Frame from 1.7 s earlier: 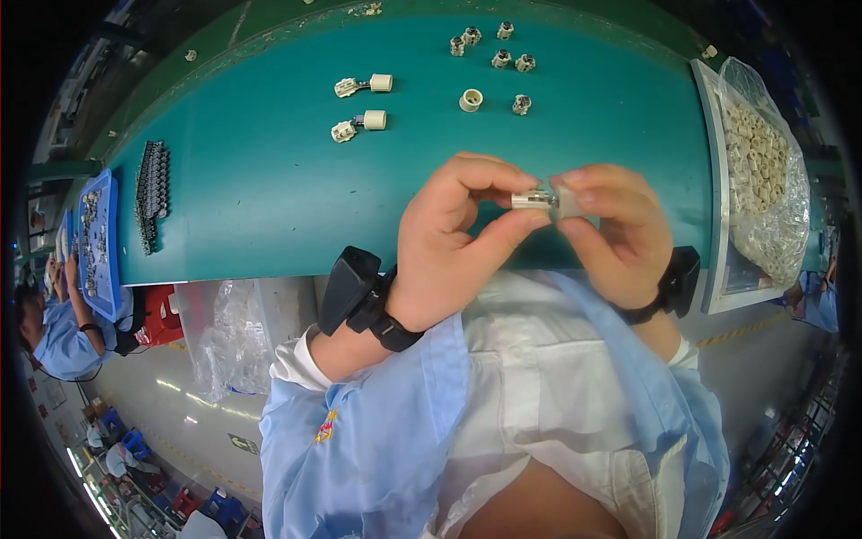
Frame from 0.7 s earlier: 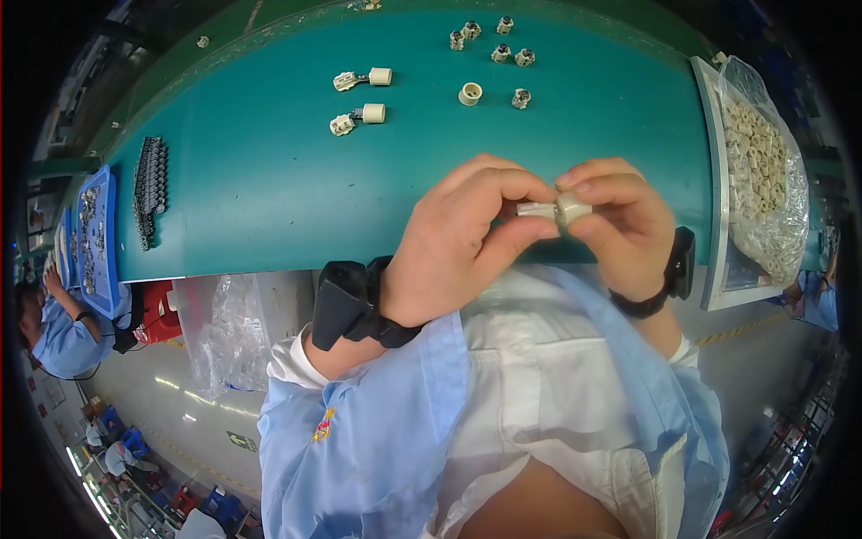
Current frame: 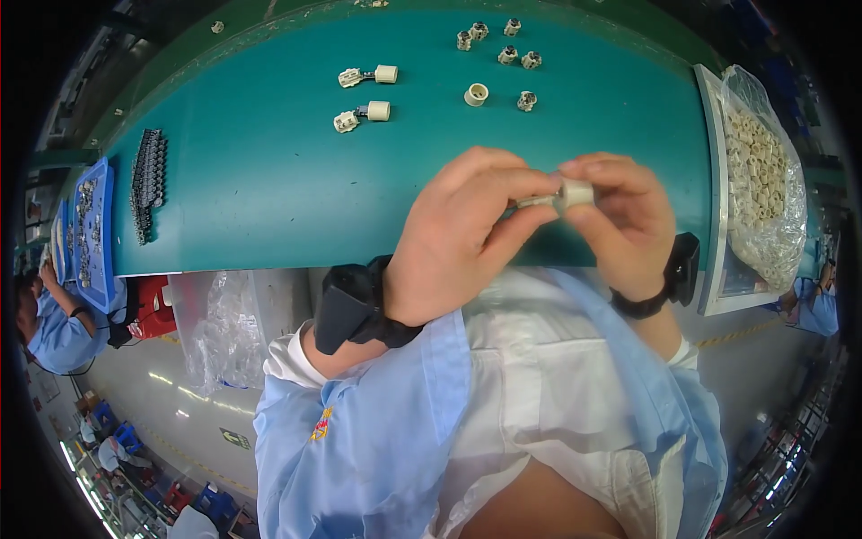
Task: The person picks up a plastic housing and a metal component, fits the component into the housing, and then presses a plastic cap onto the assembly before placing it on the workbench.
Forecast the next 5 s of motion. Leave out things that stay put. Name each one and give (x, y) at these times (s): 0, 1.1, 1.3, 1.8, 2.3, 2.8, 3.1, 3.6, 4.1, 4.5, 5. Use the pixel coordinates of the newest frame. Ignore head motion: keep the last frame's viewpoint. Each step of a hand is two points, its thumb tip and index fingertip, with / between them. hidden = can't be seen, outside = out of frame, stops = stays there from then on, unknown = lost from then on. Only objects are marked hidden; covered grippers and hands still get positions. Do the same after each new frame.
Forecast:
cream socket insert with metal contacts: (536, 202) (535, 213) (538, 213) (538, 215) (538, 218) (536, 208) (590, 148) (650, 79) (682, 39) stops
cream cylindrical plastic cap: (576, 194) (570, 202) (569, 202) (569, 204) (568, 213) (555, 207) (569, 202) (656, 84) (686, 34) stops
left hand: (531, 216)/(531, 189) (538, 228)/(537, 199) (537, 229)/(540, 203) (529, 223)/(534, 208) (536, 236)/(540, 203) (540, 235)/(542, 220) (540, 233)/(556, 216) (498, 185)/(501, 164) (498, 196)/(500, 181) (492, 190)/(495, 176) unknown
right hand: (571, 217)/(584, 177) (570, 218)/(573, 181) (569, 220)/(574, 182) (567, 223)/(573, 189) (577, 217)/(565, 188) (569, 208)/(549, 183) (560, 209)/(545, 168) (628, 5)/outside (654, 10)/(663, 1) (642, 8)/(645, 3) (598, 11)/outside

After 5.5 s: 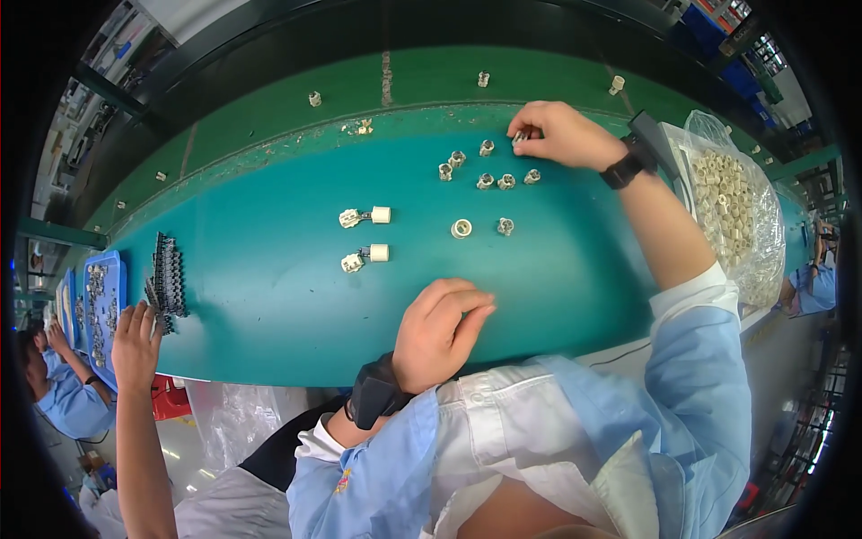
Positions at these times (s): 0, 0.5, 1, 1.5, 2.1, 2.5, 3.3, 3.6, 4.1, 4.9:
cream socket insert with metal contacts: (483, 80) (496, 80) (523, 286) (534, 305) (533, 310) (522, 312) (529, 337) (522, 337) (525, 345) (516, 348)
cream cylindrical plastic cap: hidden hidden hidden hidden hidden hidden (556, 328) (550, 326) (549, 328) (540, 335)
left hand: (487, 310)/(486, 299) (484, 306)/(483, 295) (499, 274)/(504, 256) (510, 292)/(526, 283) (505, 297)/(521, 291) (497, 298)/(513, 289) (506, 309)/(507, 291) (501, 305)/(503, 297) (506, 305)/(501, 308) (511, 306)/(497, 317)
right hand: (522, 143)/(517, 129) (498, 87)/(504, 68) (536, 288)/(525, 263) (703, 196)/(708, 186) (702, 175)/(705, 173) (704, 158)/(703, 156) (578, 303)/(551, 271) (566, 307)/(545, 273) (562, 314)/(546, 278) (542, 327)/(543, 295)

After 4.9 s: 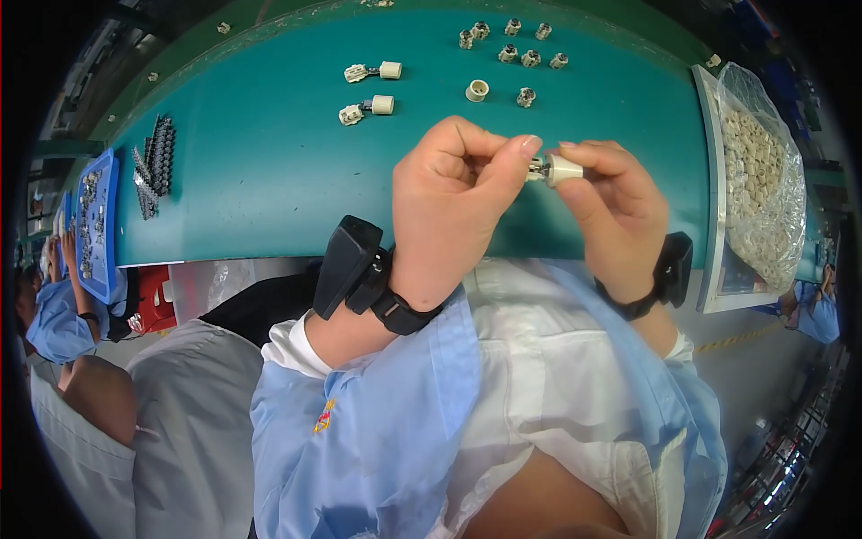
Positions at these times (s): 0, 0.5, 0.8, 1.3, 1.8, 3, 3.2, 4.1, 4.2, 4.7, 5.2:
cream socket insert with metal contacts: (537, 168) (539, 170) (534, 150) (532, 35) hidden (661, 20) stops
cream cylindrical plastic cap: (566, 170) (561, 171) (555, 152) (570, 46) hidden (692, 20) stops
cream socket insert with metal contacts: (224, 28) (224, 28) (224, 28) (224, 28) (224, 28) (584, 139) (565, 166) (525, 167) (525, 169) (516, 169) (485, 145)
left hand: (529, 148)/(512, 159) (539, 142)/(519, 156) (526, 132)/(513, 142) (491, 90)/(488, 78) (464, 114)/(463, 104) (547, 159)/(554, 139) (535, 171)/(544, 155) (504, 170)/(511, 159) (503, 171)/(510, 160) (494, 175)/(501, 161) (468, 157)/(469, 142)
right hand: (563, 186)/(567, 148) (557, 189)/(559, 152) (546, 164)/(543, 133) (564, 38)/(557, 16) (606, 6)/(612, 1) (573, 169)/(572, 140) (686, 139)/(691, 121) (727, 143)/(732, 142) (726, 142)/(731, 141) (727, 138)/(715, 151) (543, 124)/(517, 117)

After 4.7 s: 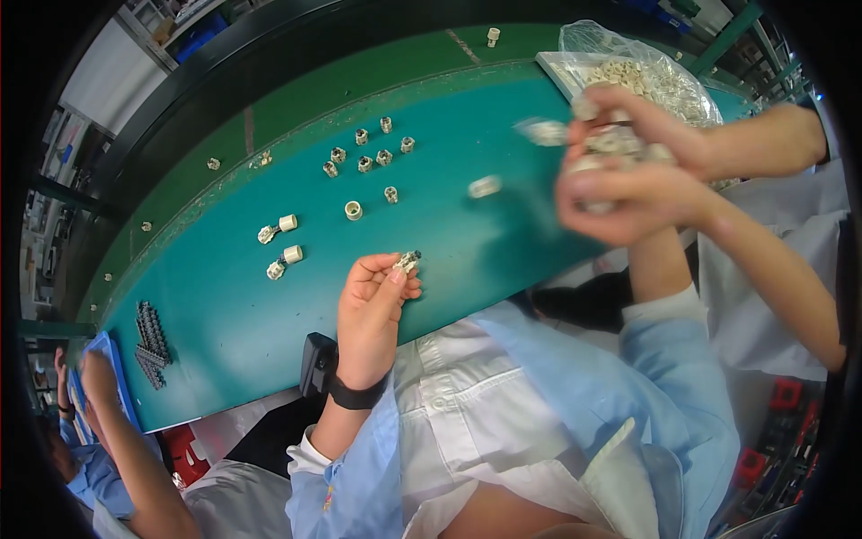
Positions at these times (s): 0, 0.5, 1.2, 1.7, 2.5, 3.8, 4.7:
cream socket insert with metal contacts: (407, 261) (374, 254) (386, 245) (387, 244) (352, 261) (336, 264) (324, 278)
cream cylindrical plastic cap: hidden hidden (505, 149) (499, 214) (529, 88) (329, 156) hidden
pile of cream lamp sockets: (609, 148) (609, 148) (609, 148) (609, 148) (609, 148) (381, 206) (374, 203)
left hand: (395, 272)/(398, 258) (373, 266)/(370, 252) (396, 258)/(382, 244) (398, 257)/(383, 244) (368, 270)/(354, 255) (347, 272)/(336, 258) (340, 286)/(328, 274)
right hand: (585, 112)/(580, 132) (428, 202)/(406, 208) (505, 147)/(498, 139) (516, 214)/(502, 198) (534, 89)/(524, 83) (331, 147)/(322, 158) (449, 276)/(447, 265)

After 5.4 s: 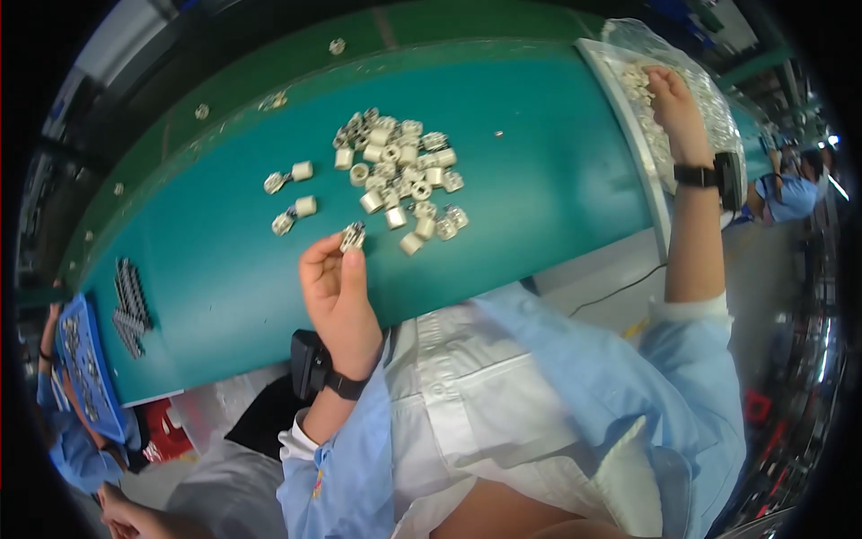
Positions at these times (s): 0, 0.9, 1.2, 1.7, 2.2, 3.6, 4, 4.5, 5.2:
cream socket insert with metal contacts: (353, 237) (435, 207) (459, 209) (467, 202) (478, 203) (463, 216) (463, 218) (458, 224) (445, 227)
cream cylindrical plastic cap: hidden (513, 170) (502, 176) (501, 175) (496, 183) (486, 199) (483, 200) (481, 198) (475, 204)
left hand: (354, 252)/(340, 234) (425, 220)/(420, 195) (453, 226)/(441, 197) (464, 224)/(449, 197) (472, 227)/(458, 203) (462, 233)/(452, 207) (461, 231)/(452, 212) (463, 235)/(458, 211) (458, 236)/(447, 208)
right hand: (645, 75)/(635, 70) (539, 166)/(508, 134) (516, 187)/(488, 138) (522, 175)/(488, 155) (515, 188)/(483, 163) (496, 215)/(479, 175) (487, 219)/(471, 180) (490, 213)/(469, 177) (481, 224)/(467, 184)

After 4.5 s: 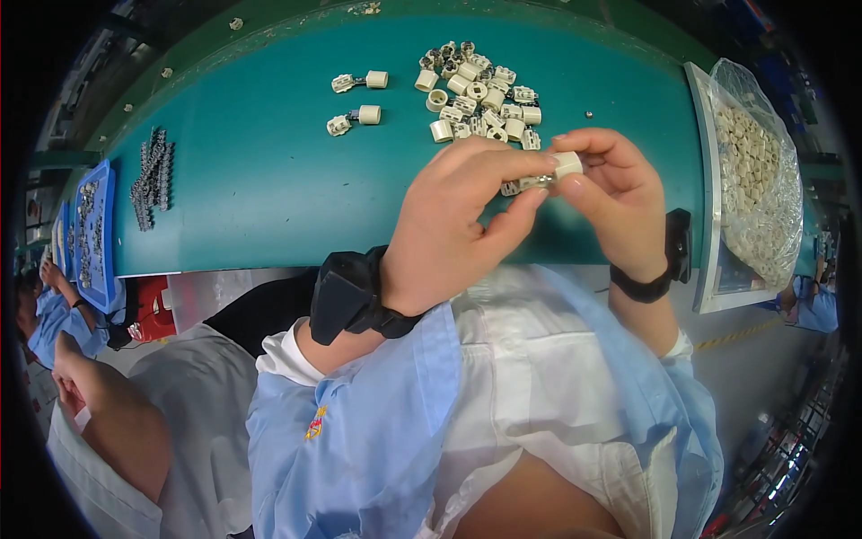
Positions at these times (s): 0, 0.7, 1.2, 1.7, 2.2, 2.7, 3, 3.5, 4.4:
cream socket insert with metal contacts: (536, 181) (525, 178) (517, 175) hidden hidden hidden (514, 187) (528, 217) (520, 181)
cream cylindrical plastic cap: (567, 164) (558, 168) (552, 165) (554, 164) (560, 158) (548, 171) (550, 182) (558, 208) (560, 177)
left hand: (536, 195)/(541, 167) (530, 194)/(530, 160) (513, 185)/(520, 160) (516, 166)/(522, 174) (508, 156)/(511, 172) (516, 171)/(515, 172) (526, 205)/(510, 180) (527, 235)/(518, 203) (533, 205)/(556, 126)
right hand: (571, 183)/(561, 138) (558, 191)/(556, 145) (553, 187)/(548, 140) (555, 181)/(550, 135) (575, 159)/(551, 136) (556, 177)/(532, 149) (556, 197)/(537, 159) (558, 227)/(545, 182) (551, 181)/(549, 149)

